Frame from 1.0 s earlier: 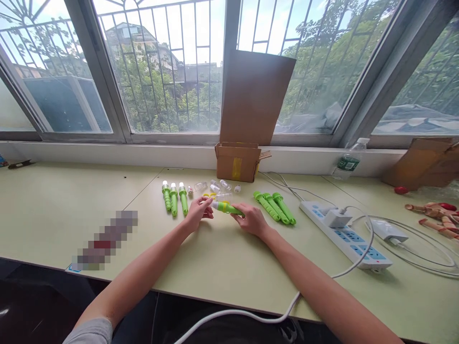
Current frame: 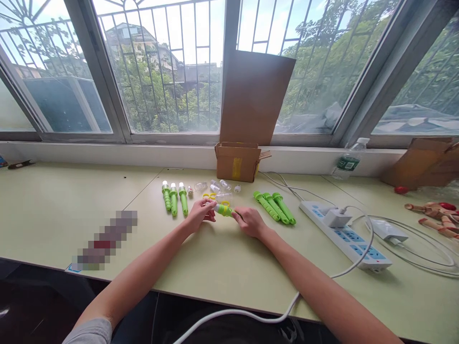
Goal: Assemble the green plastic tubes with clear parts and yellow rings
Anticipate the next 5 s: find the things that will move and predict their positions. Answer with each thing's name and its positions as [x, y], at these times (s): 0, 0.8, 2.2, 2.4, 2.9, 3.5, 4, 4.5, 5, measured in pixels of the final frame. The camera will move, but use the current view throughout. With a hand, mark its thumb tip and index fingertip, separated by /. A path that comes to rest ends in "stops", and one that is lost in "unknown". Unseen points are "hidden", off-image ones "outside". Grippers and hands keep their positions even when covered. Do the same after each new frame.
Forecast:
green plastic tube with clear tip: [229, 211] [228, 209] [228, 211] [228, 208] [242, 196] stops
left hand: [216, 203]/[215, 206] [213, 205]/[213, 204] [216, 202]/[215, 205] [209, 195]/[212, 201] [220, 207]/[217, 205] [220, 209]/[219, 206] [220, 216]/[219, 198] [215, 214]/[217, 204] [216, 205]/[212, 195]
right hand: [233, 215]/[236, 220] [233, 213]/[236, 220] [233, 213]/[237, 220] [233, 210]/[239, 219] [236, 205]/[242, 210] [236, 201]/[237, 204] [236, 202]/[236, 205] stops

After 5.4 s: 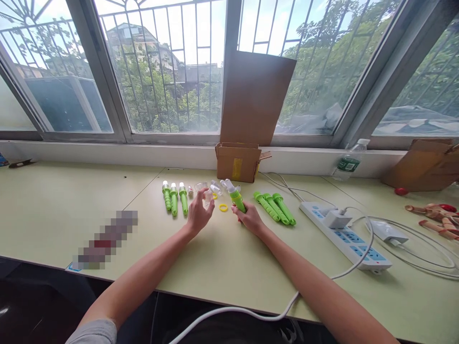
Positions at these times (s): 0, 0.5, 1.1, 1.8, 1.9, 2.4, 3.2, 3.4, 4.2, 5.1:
green plastic tube with clear tip: [238, 201] [236, 204] [232, 207] [229, 213] stops
clear plastic cap: [209, 196] [203, 192] [197, 192] [211, 206] stops
left hand: [213, 202]/[210, 191] [209, 195]/[201, 189] [199, 190]/[191, 189] [219, 205]/[214, 203] [218, 204]/[214, 204] [215, 200]/[211, 203] stops
right hand: [232, 209]/[234, 211] [234, 211]/[237, 215] [233, 215]/[234, 217] [233, 219]/[232, 214] stops

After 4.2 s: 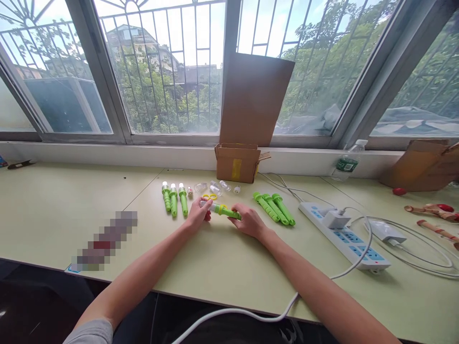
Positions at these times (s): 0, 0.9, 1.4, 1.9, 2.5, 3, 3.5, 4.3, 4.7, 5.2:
left hand: [214, 200]/[210, 204] [214, 200]/[210, 204] [214, 200]/[210, 204] [214, 200]/[210, 205] [214, 200]/[211, 205] [211, 197]/[212, 204] [212, 200]/[210, 207] [210, 200]/[208, 209] [209, 200]/[208, 208] [204, 200]/[203, 208]

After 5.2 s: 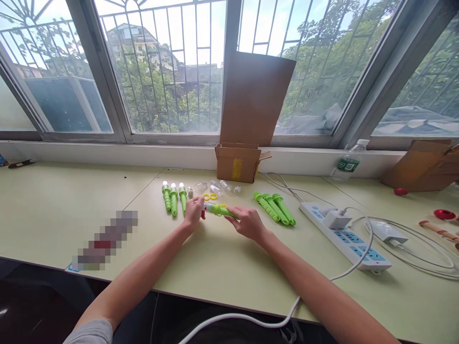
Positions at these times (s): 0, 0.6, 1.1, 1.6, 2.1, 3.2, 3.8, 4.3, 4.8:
left hand: [204, 199]/[204, 207] [205, 200]/[203, 210] [205, 199]/[204, 208] [204, 197]/[202, 208] [201, 197]/[202, 205] [199, 197]/[197, 208] [201, 198]/[196, 209] stops
right hand: [227, 217]/[224, 210] [226, 218]/[226, 225] [225, 218]/[224, 214] [224, 221]/[221, 219] [224, 220]/[221, 212] [223, 219]/[221, 215] [220, 220]/[226, 229] [221, 220]/[221, 214] [218, 220]/[222, 229]

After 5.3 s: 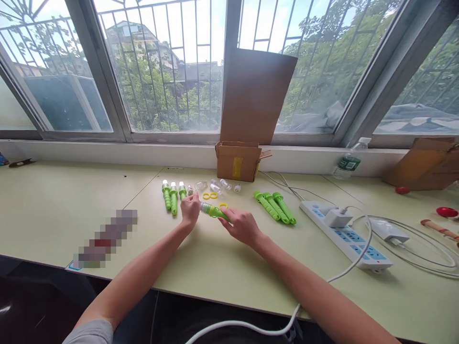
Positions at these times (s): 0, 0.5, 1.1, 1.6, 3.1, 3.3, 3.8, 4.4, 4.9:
green plastic tube with clear tip: [217, 212] [217, 216] [216, 215] [215, 218] [222, 223] [222, 222] [221, 223] [221, 222] [225, 213]
clear plastic cap: [201, 205] [201, 206] [201, 205] [202, 207] [204, 208] [204, 207] [203, 208] [203, 206] [211, 189]
left hand: [198, 194]/[197, 207] [200, 193]/[196, 207] [199, 191]/[197, 207] [200, 193]/[194, 207] [202, 194]/[195, 208] [203, 194]/[196, 209] [203, 195]/[201, 209] [203, 191]/[204, 205] [201, 190]/[210, 195]
right hand: [221, 219]/[220, 213] [218, 221]/[222, 229] [221, 217]/[221, 225] [218, 219]/[221, 230] [223, 218]/[223, 230] [223, 219]/[223, 230] [223, 219]/[222, 230] [221, 218]/[218, 227] [227, 210]/[221, 212]

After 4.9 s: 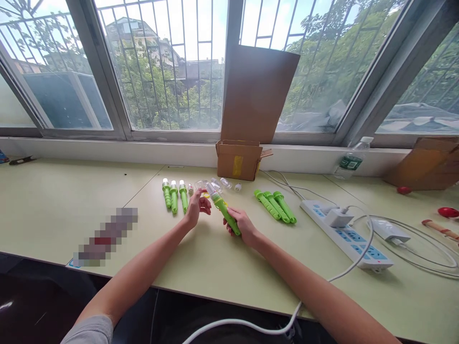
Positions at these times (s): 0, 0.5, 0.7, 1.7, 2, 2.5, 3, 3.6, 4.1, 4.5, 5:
green plastic tube with clear tip: [225, 212] [221, 208] [209, 200] [190, 189] [190, 191] [189, 192] [189, 193] [188, 199] stops
clear plastic cap: [211, 188] [206, 186] [196, 178] [185, 169] [191, 175] [189, 182] [190, 185] stops
left hand: [201, 189]/[210, 194] [219, 200]/[213, 194] [209, 193]/[200, 186] [194, 190]/[183, 175] [193, 192]/[189, 183] [190, 195]/[187, 189] [191, 198]/[188, 194] [209, 205]/[208, 197] [213, 209]/[213, 198] [216, 212]/[219, 200] [224, 221]/[227, 209]
right hand: [227, 209]/[221, 211] [222, 215]/[219, 204] [222, 215]/[219, 206] [222, 215]/[219, 207] [222, 216]/[219, 208] [222, 217]/[218, 208] [222, 217]/[218, 209] [222, 218]/[218, 210] [222, 218]/[218, 210] [226, 216]/[221, 207] [246, 206]/[248, 195]

